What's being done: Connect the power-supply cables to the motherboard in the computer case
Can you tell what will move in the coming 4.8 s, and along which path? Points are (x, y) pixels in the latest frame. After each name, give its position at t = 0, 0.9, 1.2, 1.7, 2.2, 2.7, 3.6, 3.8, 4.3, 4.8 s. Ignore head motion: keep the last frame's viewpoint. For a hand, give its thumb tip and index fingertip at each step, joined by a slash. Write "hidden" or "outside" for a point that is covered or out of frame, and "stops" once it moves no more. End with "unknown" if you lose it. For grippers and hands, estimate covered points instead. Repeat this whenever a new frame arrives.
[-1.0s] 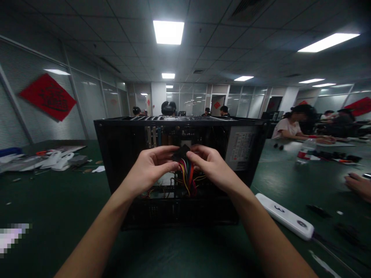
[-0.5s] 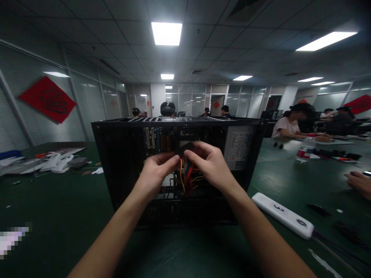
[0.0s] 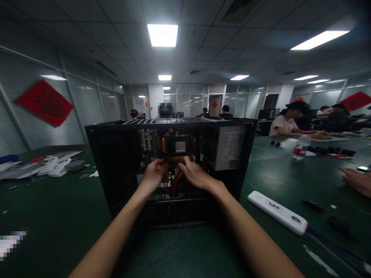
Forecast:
power cable bundle with black connector: (173, 168) (180, 177) stops
right hand: (180, 164)/(181, 165) (185, 172)/(188, 173) unknown

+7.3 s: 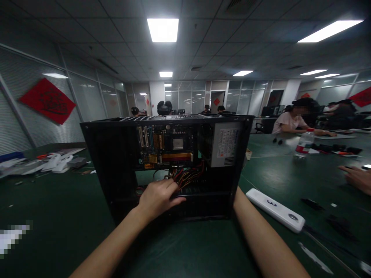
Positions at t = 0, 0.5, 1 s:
open black computer case: (169, 168) (170, 166) (162, 165)
left hand: (182, 199)/(174, 193) (180, 201)/(169, 188) (162, 186)/(156, 170)

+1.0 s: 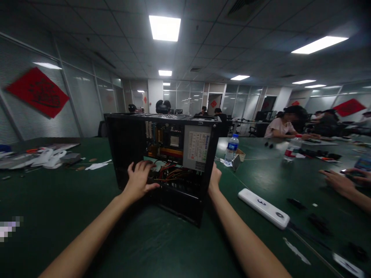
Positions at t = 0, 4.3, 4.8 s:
open black computer case: (161, 164) (137, 170) (167, 169)
left hand: (160, 185)/(155, 169) (128, 203)/(128, 186) (153, 210)/(157, 195)

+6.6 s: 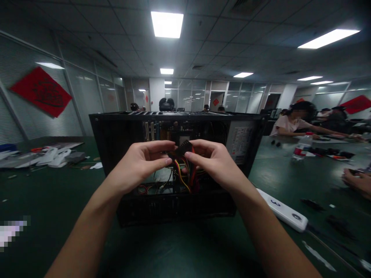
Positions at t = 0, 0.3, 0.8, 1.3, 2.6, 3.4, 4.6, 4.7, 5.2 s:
power cable bundle with black connector: (182, 155) (182, 156) (184, 159) (183, 164) (190, 167) (192, 171) (181, 161) (180, 164) (181, 169)
left hand: (177, 161)/(177, 145) (178, 164)/(179, 146) (180, 168)/(182, 142) (180, 178)/(183, 144) (195, 181)/(194, 148) (200, 184)/(200, 156) (181, 163)/(183, 163) (179, 167)/(181, 170) (178, 170)/(179, 175)
right hand: (183, 157)/(180, 150) (183, 159)/(180, 147) (184, 158)/(178, 141) (180, 169)/(168, 147) (196, 177)/(182, 137) (206, 186)/(182, 140) (182, 158)/(182, 150) (182, 162)/(183, 154) (184, 168)/(185, 166)

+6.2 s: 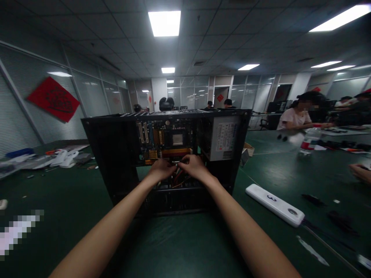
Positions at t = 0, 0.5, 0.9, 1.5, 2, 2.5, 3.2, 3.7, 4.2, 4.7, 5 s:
left hand: (176, 166)/(173, 173) (174, 166)/(173, 174) (175, 167)/(173, 174) (175, 166)/(174, 173) (179, 171)/(172, 180) (177, 168)/(174, 178) (177, 171)/(173, 178) (173, 164)/(171, 166) stops
right hand: (179, 164)/(180, 162) (179, 163)/(179, 164) (180, 164)/(179, 165) (183, 159)/(181, 157) (182, 163)/(183, 163) (185, 164)/(183, 166) (186, 164)/(184, 165) stops

